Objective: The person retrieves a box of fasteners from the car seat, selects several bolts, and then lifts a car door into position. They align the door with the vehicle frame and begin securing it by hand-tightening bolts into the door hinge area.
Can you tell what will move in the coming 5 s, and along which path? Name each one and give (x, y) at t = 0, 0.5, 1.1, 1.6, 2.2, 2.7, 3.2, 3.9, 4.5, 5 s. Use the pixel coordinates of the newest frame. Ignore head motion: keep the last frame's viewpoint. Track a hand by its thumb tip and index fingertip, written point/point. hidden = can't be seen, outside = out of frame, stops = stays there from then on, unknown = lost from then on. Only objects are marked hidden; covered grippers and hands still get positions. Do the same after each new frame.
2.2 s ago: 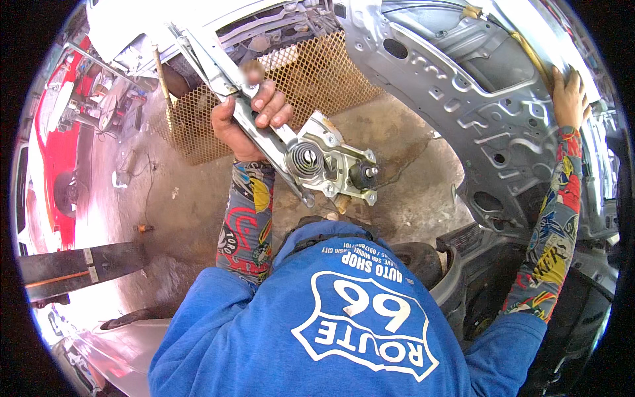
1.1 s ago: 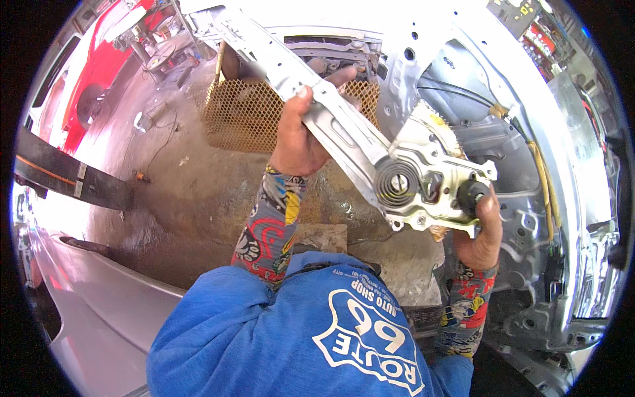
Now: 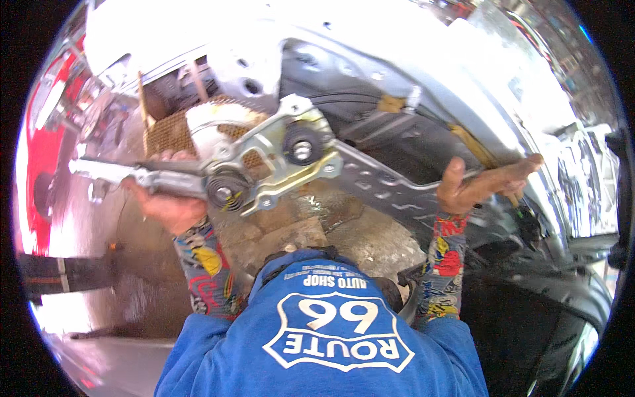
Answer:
metal window regulator with gear and coil spring: (223, 177) (215, 178) (285, 176) (327, 150) (352, 143) (346, 134) (344, 137) (342, 132) (347, 140) (327, 127)
left hand: (123, 185)/(156, 161) (125, 174)/(157, 158) (198, 164)/(243, 145) (240, 135)/(288, 117) (291, 132)/(314, 115) (339, 146)/(351, 117) (276, 151)/(286, 140) (225, 91)/(230, 93) (221, 96)/(214, 96) (370, 158)/(371, 145)
right hand: (451, 156)/(534, 163) (459, 195)/(499, 181) (324, 199)/(293, 178) (366, 172)/(340, 147) (387, 164)/(367, 137) (408, 156)/(389, 134) (439, 159)/(428, 141) (424, 147)/(425, 139) (418, 160)/(428, 150) (408, 164)/(423, 145)

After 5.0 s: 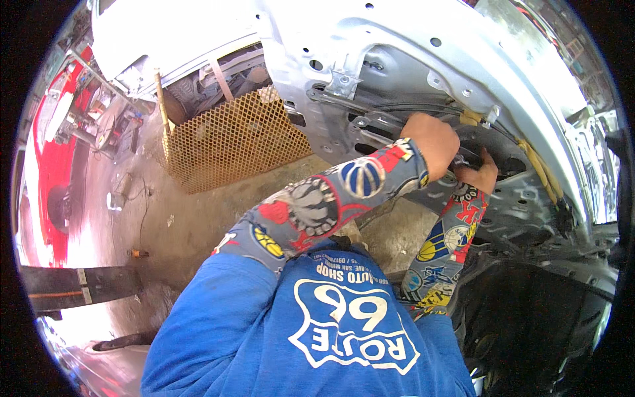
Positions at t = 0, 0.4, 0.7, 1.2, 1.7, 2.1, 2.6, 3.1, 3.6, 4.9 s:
metal window regulator with gear and coil spring: (392, 126) (396, 124) (456, 157) (401, 130) (410, 125) (398, 104) (399, 109) (399, 114) (399, 119) (436, 149)
left hand: (441, 157)/(440, 145) (448, 159)/(443, 149) (447, 157)/(442, 143) (459, 169)/(454, 154) (467, 170)/(464, 149) (456, 160)/(460, 145) (459, 155)/(468, 146) (453, 155)/(457, 145) (463, 164)/(468, 148) (455, 151)/(452, 146)
right hand: (461, 160)/(471, 142) (471, 149)/(472, 135) (487, 196)/(518, 188) (597, 147)/(602, 146) (581, 136)/(587, 126) (602, 135)/(599, 120) (536, 237)/(539, 233) (522, 216)/(515, 211) (517, 228)/(521, 220) (538, 256)/(527, 222)

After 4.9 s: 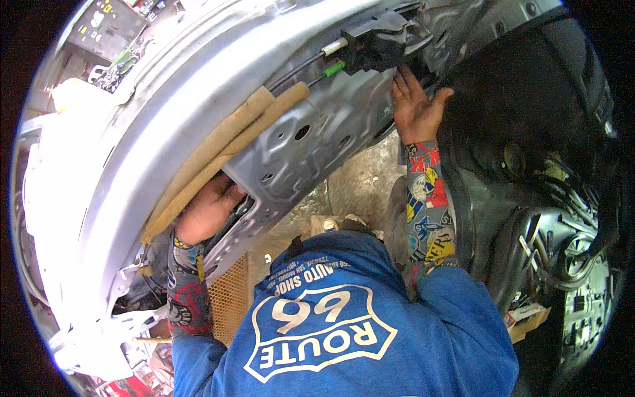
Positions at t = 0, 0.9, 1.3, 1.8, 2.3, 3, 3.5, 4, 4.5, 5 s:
metal window regulator with gear and coil spring: (236, 211) (210, 191) (220, 177) (233, 161) hidden hidden (246, 150) (247, 155) (247, 159) (260, 156)
left hand: (244, 189)/(243, 174) (224, 161)/(218, 144) (227, 169)/(233, 139) (234, 163)/(236, 136) (244, 161)/(242, 144) (246, 174)/(238, 163) (252, 167)/(253, 147) (255, 170)/(257, 150) (255, 169)/(252, 144) (258, 167)/(260, 147)
right hand: (454, 90)/(400, 68) (400, 61)/(385, 66) (315, 150)/(329, 131) (311, 185)/(316, 167) (332, 214)/(332, 202) (329, 270)/(331, 243) (396, 228)/(401, 224) (389, 287)/(388, 289) (370, 197)/(370, 189) (329, 158)/(331, 148)

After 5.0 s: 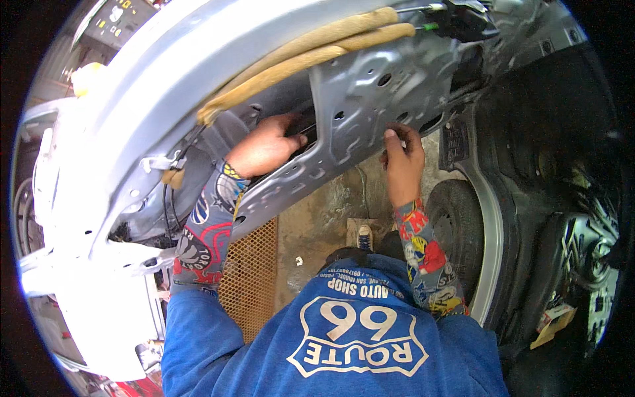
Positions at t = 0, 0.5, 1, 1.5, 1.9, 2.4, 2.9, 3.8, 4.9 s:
metal window regulator with gear and coil spring: (306, 129) (305, 118) (308, 124) (287, 139) (271, 167) (272, 169) (272, 169) (267, 153) (283, 153)
left hand: (303, 140)/(306, 122) (290, 136)/(283, 119) (297, 132)/(291, 115) (295, 143)/(296, 121) (292, 149)/(299, 122) (305, 140)/(299, 112) (305, 136)/(296, 118) (260, 146)/(258, 125) (299, 121)/(297, 91)
right hand: (383, 132)/(383, 124) (299, 143)/(280, 158) (360, 150)/(356, 143) (416, 117)/(400, 116) (407, 109)/(393, 107) (408, 109)/(391, 105) (411, 108)/(394, 104) (413, 102)/(390, 99) (423, 100)/(399, 97)

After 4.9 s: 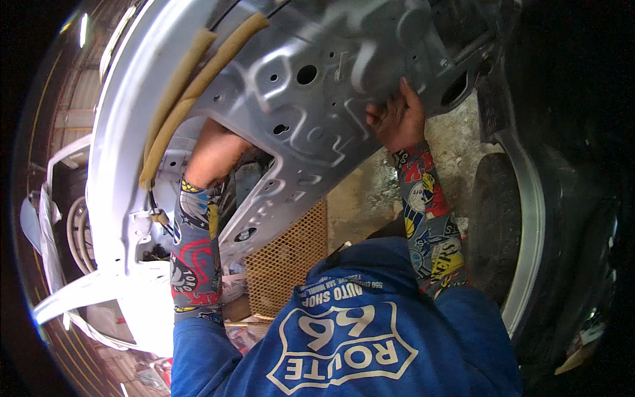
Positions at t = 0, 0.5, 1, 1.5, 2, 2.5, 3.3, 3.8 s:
metal window regulator with gear and coil spring: (248, 174) (255, 163) (255, 157) (270, 132) (261, 128) (244, 150) (228, 161) (231, 166)
left hand: (256, 143)/(253, 114) (240, 149)/(243, 121) (245, 150)/(242, 118) (248, 144)/(249, 133) (248, 148)/(253, 136) (249, 129)/(252, 112) (232, 127)/(230, 109) (234, 143)/(233, 126)
right hand: (405, 80)/(382, 81) (409, 78)/(391, 82) (390, 126)/(385, 113) (238, 179)/(234, 167) (254, 152)/(240, 166) (239, 149)/(229, 157) (217, 168)/(230, 175) (216, 175)/(220, 183)

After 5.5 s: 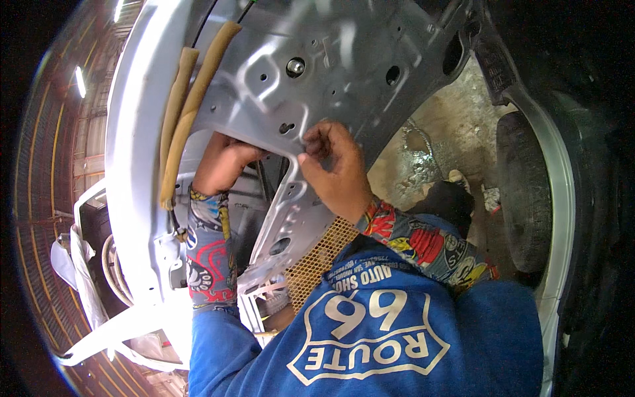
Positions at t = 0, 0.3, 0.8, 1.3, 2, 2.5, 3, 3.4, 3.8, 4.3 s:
metal window regulator with gear and coil spring: (266, 171) (261, 170) (258, 169) (268, 167) (262, 165) (272, 151) (310, 127) (322, 129) (313, 133) (299, 144)
left hand: (262, 154)/(261, 130) (260, 150)/(260, 126) (261, 147)/(258, 117) (269, 147)/(268, 112) (252, 136)/(258, 123) (252, 121)/(248, 113) (291, 99)/(293, 80) (333, 164)/(331, 152) (344, 150)/(344, 127) (327, 169)/(318, 134)
right hand: (304, 157)/(309, 140) (301, 160)/(307, 140) (301, 148)/(306, 133) (293, 72)/(315, 82) (302, 57)/(323, 74) (318, 49)/(323, 65) (332, 44)/(334, 62) (336, 45)/(340, 62) (320, 55)/(331, 78) (314, 55)/(324, 77)

